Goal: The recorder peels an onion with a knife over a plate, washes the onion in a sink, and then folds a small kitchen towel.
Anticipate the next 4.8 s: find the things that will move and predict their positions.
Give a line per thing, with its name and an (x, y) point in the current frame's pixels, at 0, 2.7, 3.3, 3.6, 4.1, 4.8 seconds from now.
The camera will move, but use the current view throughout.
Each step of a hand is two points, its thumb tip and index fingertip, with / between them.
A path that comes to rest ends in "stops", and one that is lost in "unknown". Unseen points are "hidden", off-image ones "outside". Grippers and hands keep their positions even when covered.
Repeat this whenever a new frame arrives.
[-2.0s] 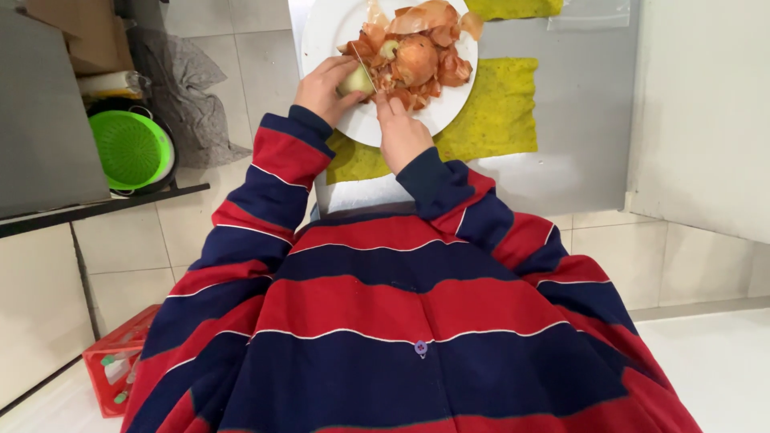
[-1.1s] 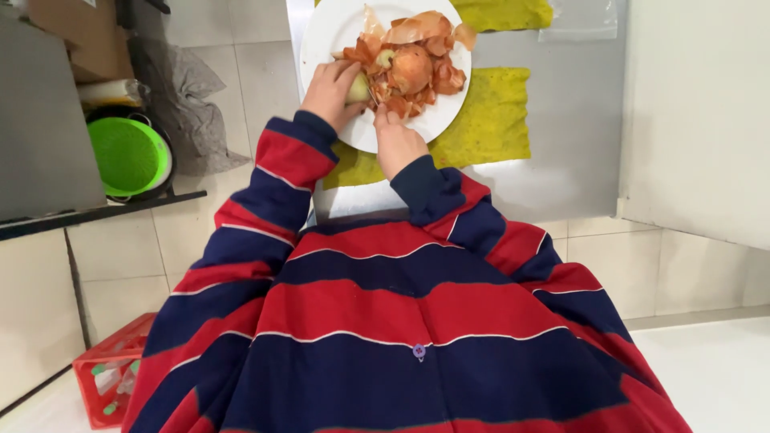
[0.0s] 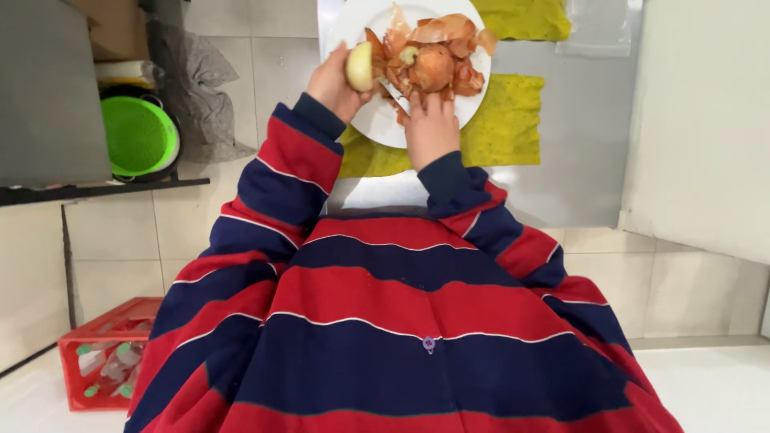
peeled onion: (361, 66) outside outside outside outside outside
left hand: (343, 46)/(370, 51) outside outside outside outside outside
right hand: (406, 123)/(415, 93) outside outside outside outside outside

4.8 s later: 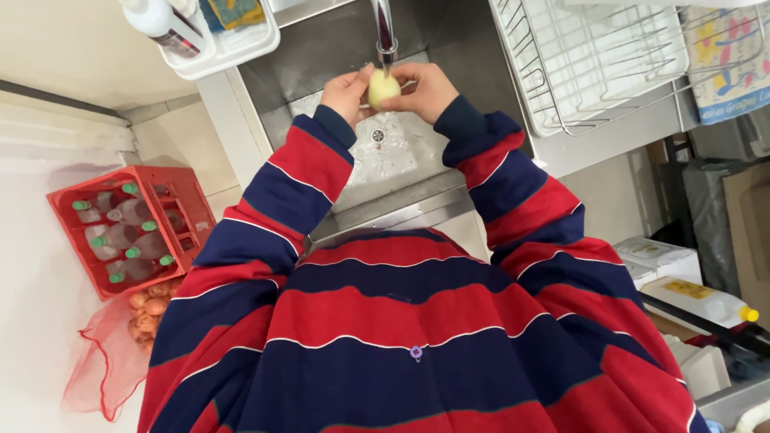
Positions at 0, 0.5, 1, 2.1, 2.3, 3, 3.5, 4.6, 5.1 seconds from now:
peeled onion: (384, 89) (383, 98) (367, 101) (396, 122) (402, 128) (446, 137) (624, 407) hidden hidden
left hand: (370, 70)/(382, 76) (373, 86)/(380, 80) (354, 87)/(361, 83) (383, 107)/(393, 101) (381, 109)/(388, 109) (391, 155)/(397, 128) (586, 364)/(603, 364) outside outside

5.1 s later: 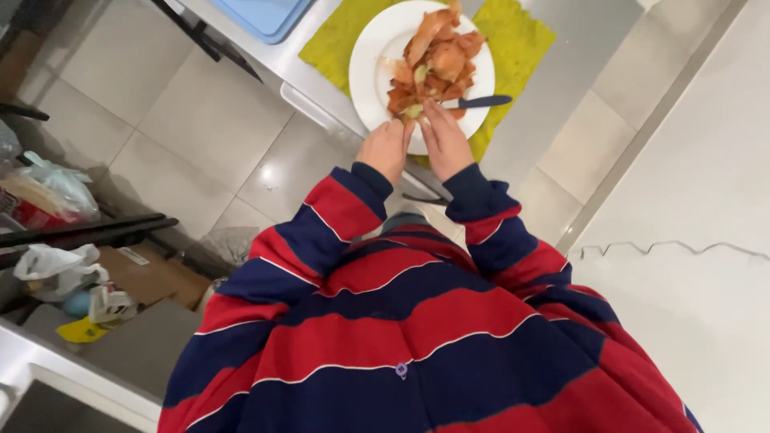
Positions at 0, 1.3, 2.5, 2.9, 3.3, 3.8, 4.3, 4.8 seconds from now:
left hand: (411, 127)/(401, 132) (462, 161)/(456, 159) (457, 180)/(453, 157) (464, 193)/(447, 174) (452, 222)/(410, 209) (306, 280)/(283, 262) (115, 231)/(97, 223) outside
right hand: (424, 123)/(424, 103) (523, 23)/(528, 37) (515, 64)/(502, 39) (527, 53)/(532, 20) (463, 175)/(433, 133) (308, 271)/(285, 251) (85, 202)/(72, 199) outside

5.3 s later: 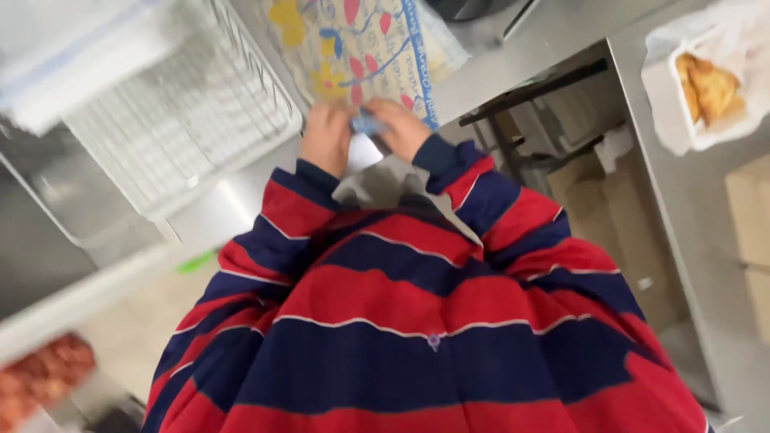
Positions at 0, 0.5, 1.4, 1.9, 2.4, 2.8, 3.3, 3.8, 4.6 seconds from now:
patterned kitchen towel: (359, 54) (420, 113) (429, 117) (386, 118) (404, 129) (421, 122) (512, 134) (364, 115) (348, 127)
left hand: (350, 129)/(351, 114) (406, 113)/(395, 91) (458, 108)/(465, 72) (388, 93)/(401, 73) (414, 128)/(407, 137) (401, 108)/(396, 113) (328, 224)/(325, 165) (171, 177)/(181, 156) (252, 183)/(226, 183)
right hand: (380, 133)/(365, 115) (439, 135)/(411, 76) (469, 48)/(427, 79) (420, 127)/(415, 94) (432, 131)/(420, 117) (440, 107)/(433, 103) (680, 8)/outside unknown

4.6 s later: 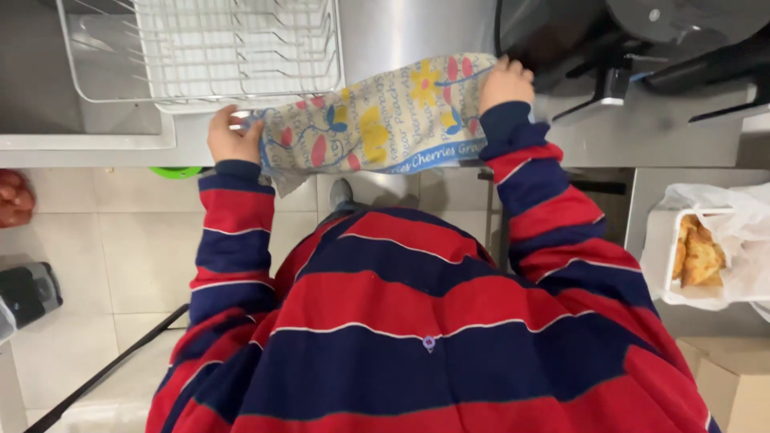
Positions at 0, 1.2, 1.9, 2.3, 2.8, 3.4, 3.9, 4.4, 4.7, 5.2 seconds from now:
patterned kitchen towel: (373, 123) (324, 136) (407, 288) (423, 264) (393, 169) (444, 154) (445, 139) (465, 143) (465, 133) (451, 125)
left hand: (263, 126)/(239, 114) (103, 152)/(97, 144) outside/(10, 369) (425, 216)/(458, 109) (362, 131)/(366, 114) (376, 136)/(386, 110) (418, 143)/(412, 107) (503, 119)/(504, 100) (489, 85)/(488, 72) (419, 129)/(419, 96)
right hand: (489, 79)/(503, 63) (547, 100)/(556, 85) (685, 139)/(742, 129) (436, 189)/(449, 189) (472, 233)/(469, 213) (494, 144)/(505, 110) (499, 155)/(509, 140) (500, 178)/(499, 175) (506, 189)/(506, 190) (513, 174)/(518, 167)

